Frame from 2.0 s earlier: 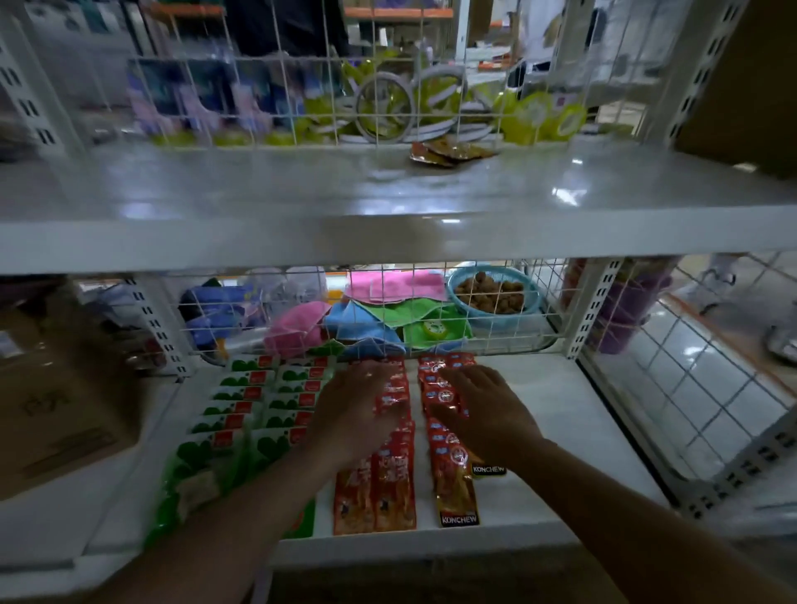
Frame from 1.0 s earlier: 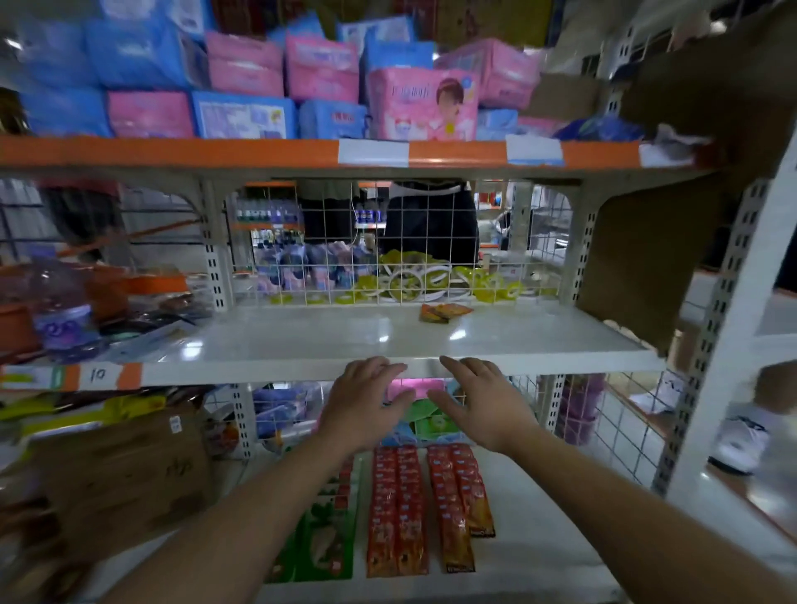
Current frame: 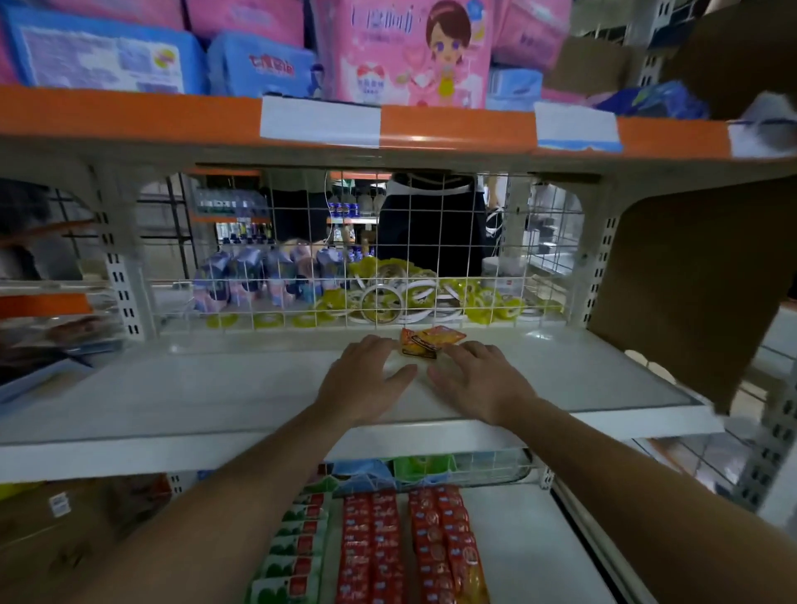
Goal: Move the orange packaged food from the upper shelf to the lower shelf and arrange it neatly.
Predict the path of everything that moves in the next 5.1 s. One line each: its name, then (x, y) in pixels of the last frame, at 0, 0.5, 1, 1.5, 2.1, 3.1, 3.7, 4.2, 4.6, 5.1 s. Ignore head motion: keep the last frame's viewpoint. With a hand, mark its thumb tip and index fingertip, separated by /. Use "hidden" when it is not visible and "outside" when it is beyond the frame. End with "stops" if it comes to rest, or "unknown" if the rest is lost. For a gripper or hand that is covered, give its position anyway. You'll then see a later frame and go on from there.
orange KONCHEW snack packet: (416, 345) (416, 345) (417, 348) (406, 340) (406, 335) (394, 355) (389, 432) (391, 531) (403, 541) (412, 545)
orange KONCHEW snack packet: (441, 336) (437, 336) (447, 343) (444, 335) (454, 342) (451, 356) (452, 432) (449, 533) (448, 550) (446, 533)
left hand: (414, 363)/(400, 340) (428, 351)/(385, 341) (415, 343)/(406, 350) (399, 350)/(399, 325) (407, 354)/(398, 325) (388, 384)/(390, 345) (385, 473)/(382, 416) (381, 572)/(381, 517) (396, 574)/(395, 520) (408, 571)/(403, 533)
right hand: (423, 360)/(442, 346) (434, 346)/(446, 336) (443, 338)/(459, 356) (441, 338)/(456, 325) (449, 357)/(470, 351) (444, 387)/(450, 353) (452, 479)/(460, 433) (450, 580)/(450, 531) (449, 586)/(442, 547) (449, 561)/(442, 532)

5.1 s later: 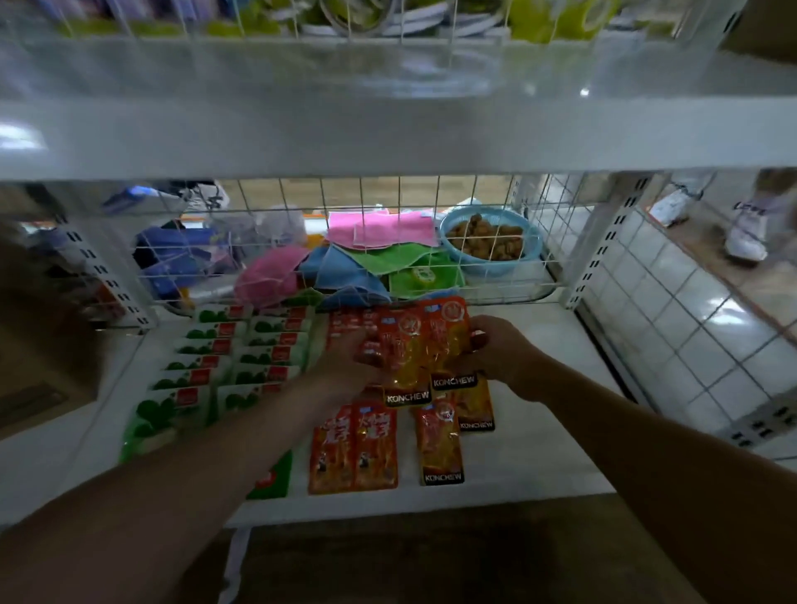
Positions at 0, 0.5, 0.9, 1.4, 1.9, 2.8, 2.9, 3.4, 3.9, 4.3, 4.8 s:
orange KONCHEW snack packet: (405, 356) (460, 385) (480, 405) (476, 411) (471, 410) hidden hidden hidden hidden hidden hidden
orange KONCHEW snack packet: (450, 344) (492, 364) (526, 382) (508, 410) (494, 426) (481, 428) stops
left hand: (398, 383)/(393, 344) (455, 404)/(448, 344) (483, 416)/(484, 366) (477, 409)/(475, 360) (476, 409)/(472, 358) (449, 449)/(453, 394) (449, 449)/(448, 389) (325, 452)/(328, 396) (332, 458)/(340, 401) (342, 457)/(347, 396) (321, 457)/(330, 403)
right hand: (451, 373)/(444, 343) (485, 385)/(494, 362) (523, 402)/(531, 379) (506, 428)/(515, 404) (492, 441)/(505, 412) (479, 444)/(484, 386) (478, 444)/(485, 382) (368, 449)/(378, 398) (360, 427)/(384, 369) (358, 449)/(372, 381) (342, 441)/(359, 375)

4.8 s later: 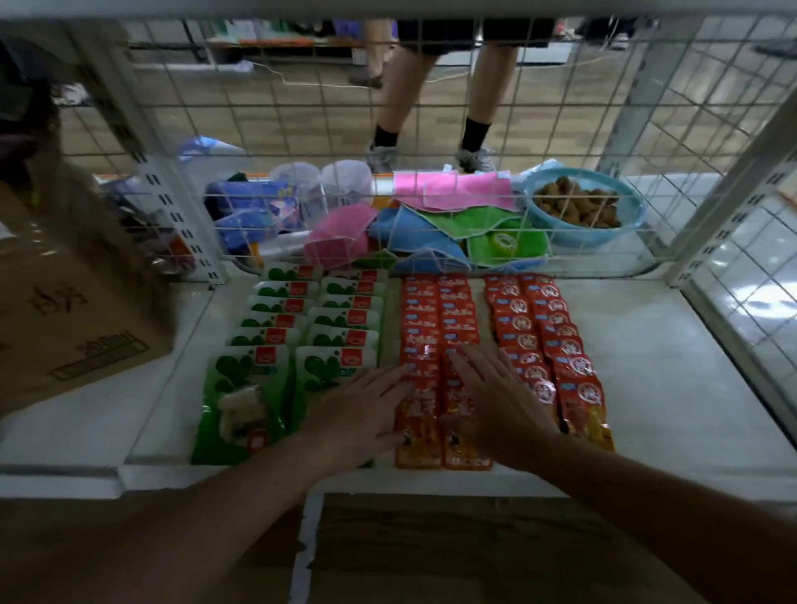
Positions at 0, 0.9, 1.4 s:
left hand: (412, 430)/(418, 373) (258, 439)/(279, 386) (290, 421)/(294, 365)
right hand: (436, 415)/(451, 344) (318, 437)/(309, 385) (313, 442)/(329, 375)

